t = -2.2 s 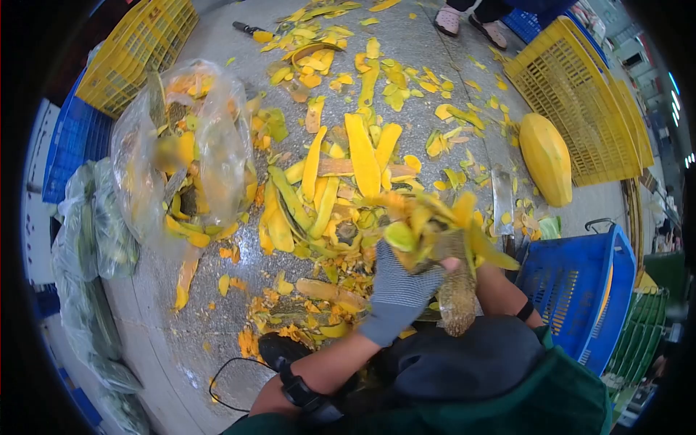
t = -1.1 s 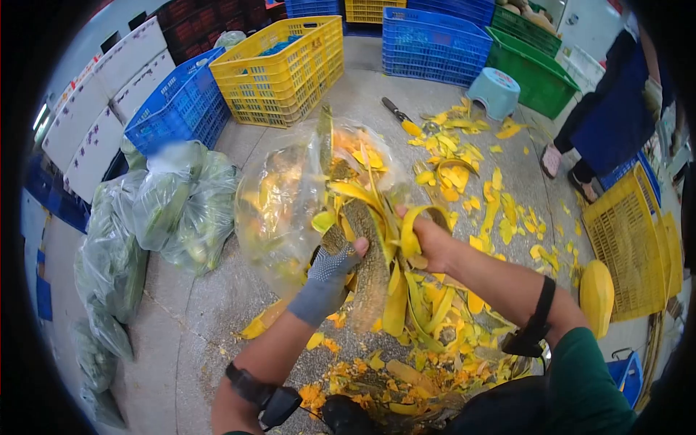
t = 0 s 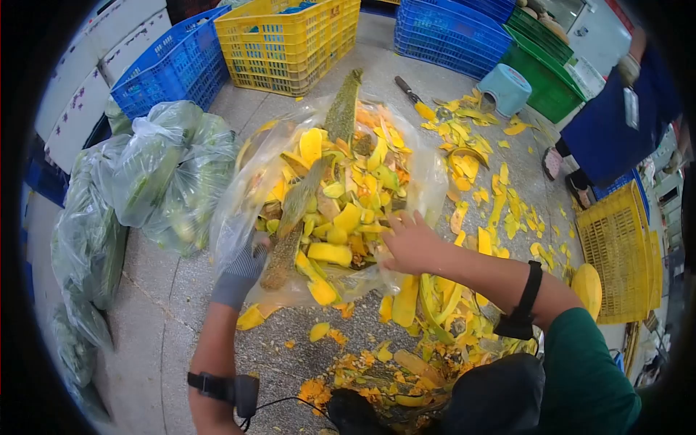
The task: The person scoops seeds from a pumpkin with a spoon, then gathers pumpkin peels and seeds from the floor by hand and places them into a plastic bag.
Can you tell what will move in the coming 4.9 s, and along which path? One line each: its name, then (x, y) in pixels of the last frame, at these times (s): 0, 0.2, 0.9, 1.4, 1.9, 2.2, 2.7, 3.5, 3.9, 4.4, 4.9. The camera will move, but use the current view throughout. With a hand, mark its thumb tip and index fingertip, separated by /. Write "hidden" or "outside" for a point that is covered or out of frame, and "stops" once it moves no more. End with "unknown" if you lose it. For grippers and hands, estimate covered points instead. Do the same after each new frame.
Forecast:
clear plastic bag of pumpkin scraps: (332, 204) (341, 208) (355, 217) (358, 242) (367, 229) (360, 231) (365, 231) (373, 231) (371, 237) (371, 240) (363, 241)
left hand: (268, 243)/(254, 227) (285, 308)/(265, 288) (241, 329)/(230, 341) (254, 326)/(223, 276) (193, 207)/(186, 202) (127, 186)/(130, 186) (420, 208)/(403, 176) (378, 300)/(365, 276) (368, 213)/(356, 174) (385, 248)/(383, 220) (393, 283)/(389, 256)
right hand: (383, 259)/(383, 224) (430, 295)/(439, 272) (541, 262)/(544, 277) (496, 331)/(503, 311) (562, 244)/(545, 245) (530, 327)/(513, 317) (533, 331)/(517, 324) (554, 315)/(536, 306) (560, 319)/(542, 305) (555, 317)/(539, 309) (557, 316)/(540, 301)

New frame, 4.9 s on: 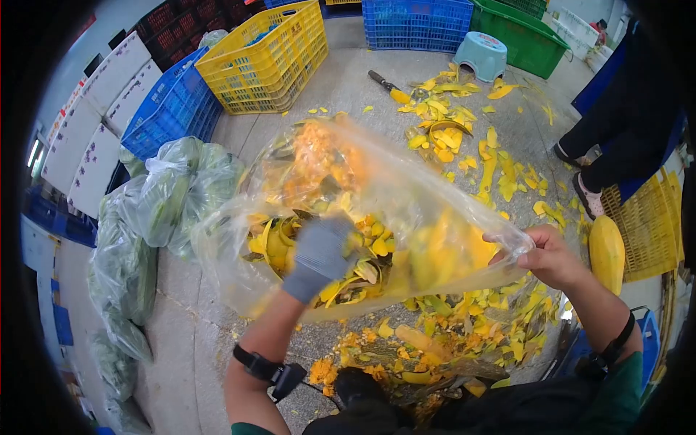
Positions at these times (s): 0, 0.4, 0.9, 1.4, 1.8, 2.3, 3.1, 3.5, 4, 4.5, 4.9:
clear plastic bag of pumpkin scraps: (343, 223) (347, 223) (348, 218) (352, 222) (353, 221) (332, 222) (323, 225) stops
bunch of long orange peels: (481, 231) (481, 231) (481, 231) (481, 231) (481, 231) (481, 231) (481, 231) (481, 231) (478, 251) (486, 292) (551, 275)
left hand: (353, 250)/(346, 226) (253, 226)/(242, 222) (275, 227)/(269, 224) (306, 250)/(300, 239) (261, 274)/(248, 247) (130, 241)/(131, 236) (441, 372)/(451, 346) (436, 289)/(415, 290) (465, 288)/(450, 289) (475, 297)/(465, 293) (560, 289)/(530, 258)
right hand: (520, 263)/(499, 249) (515, 270)/(496, 257) (503, 264)/(483, 253) (501, 256)/(480, 241) (511, 253)/(490, 241) (520, 241)/(514, 240) (534, 274)/(538, 252) (495, 228)/(504, 215) (478, 267)/(485, 249) (494, 292)/(483, 281) (558, 290)/(546, 278)

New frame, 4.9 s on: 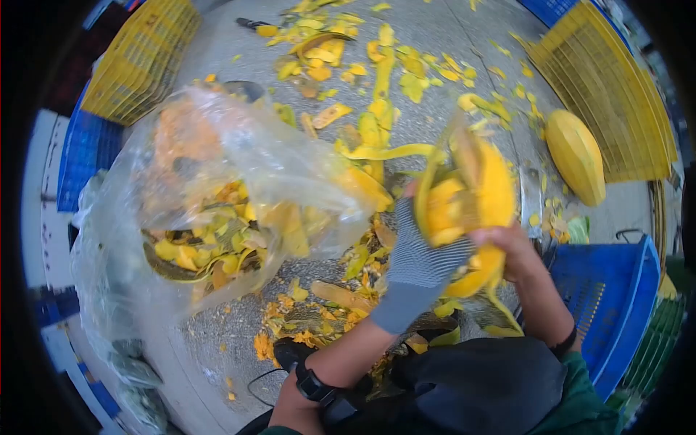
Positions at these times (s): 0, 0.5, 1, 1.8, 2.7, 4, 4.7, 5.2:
clear plastic bag of pumpkin scraps: (212, 207) (212, 207) (212, 207) (226, 196) (216, 192) (209, 192) stops
bunch of long orange peels: (468, 207) (299, 70) (196, 310) (206, 220) stops
bunch of yellow-green peels and pulp: (449, 253) (449, 253) (449, 253) (449, 253) (449, 253) (402, 290) (390, 253) (205, 298)
left hand: (479, 236)/(424, 184) (112, 277)/(199, 120) (162, 324)/(192, 302) (159, 274)/(155, 265) (178, 302)/(201, 301) (380, 283)/(399, 285) (341, 272)/(367, 246) (159, 301)/(191, 284)
right hand: (482, 233)/(466, 208) (218, 88)/(270, 86) (154, 317)/(178, 305) (270, 218)/(269, 196) (452, 244)/(457, 210) (404, 277)/(417, 266) (337, 278)/(324, 234) (159, 293)/(178, 284)

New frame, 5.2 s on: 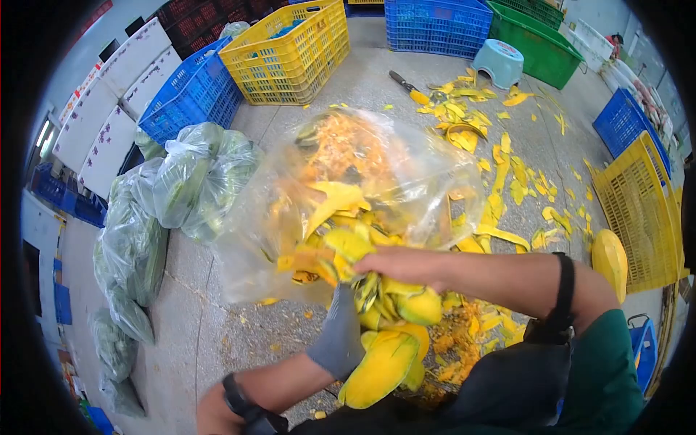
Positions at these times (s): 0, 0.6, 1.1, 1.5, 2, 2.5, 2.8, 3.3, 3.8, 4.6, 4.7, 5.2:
clear plastic bag of pumpkin scraps: (348, 196) (348, 196) (348, 196) (337, 208) (347, 211) (343, 213) (341, 211) (337, 210) (339, 211) (338, 216) (336, 216) (327, 225)
bunch of yellow-green peels and pulp: (370, 288) (305, 202) (302, 207) (293, 213) (311, 221) (311, 228) (306, 227) (317, 228) (312, 228) (313, 235) (317, 239) (323, 249)
left hand: (355, 270)/(388, 268) (282, 196)/(287, 188) (228, 239)/(207, 237) (222, 235)/(222, 232) (287, 283)/(281, 275) (203, 266)/(210, 251) (216, 284)/(216, 269) (208, 284)/(208, 269) (222, 315)/(214, 287) (224, 316)/(216, 295) (220, 315)/(213, 292) (183, 299)/(191, 272)
right hand: (357, 263)/(355, 266) (296, 187)/(300, 161) (359, 203)/(357, 177) (317, 240)/(310, 206) (277, 227)/(277, 205) (345, 231)/(342, 218) (314, 220)/(305, 195) (316, 230)/(312, 213) (289, 215)/(286, 194) (294, 229)/(286, 219) (307, 237)/(297, 230) (354, 264)/(330, 240)

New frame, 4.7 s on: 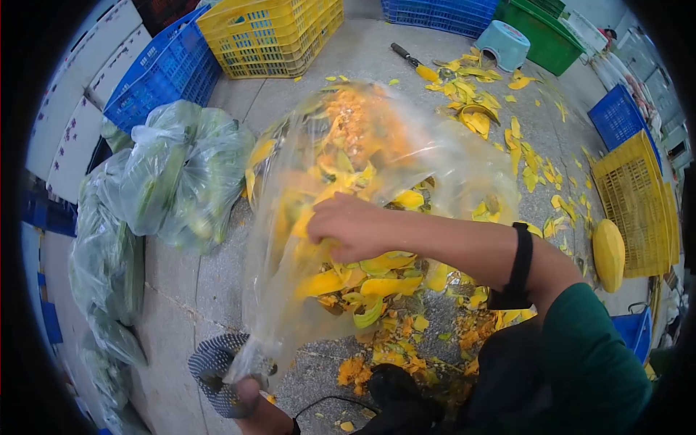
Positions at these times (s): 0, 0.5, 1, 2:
clear plastic bag of pumpkin scraps: (357, 212) (352, 230) (347, 229) (447, 157)
bunch of yellow-green peels and pulp: (343, 245) (350, 257) (350, 257) hidden
left hand: (253, 384)/(228, 347) (189, 363)/(187, 317) (170, 349)/(173, 295) (47, 186)/(51, 189)
right hand: (337, 248)/(323, 239) (402, 278)/(375, 253) (509, 275)/(509, 258) (636, 107)/(641, 105)

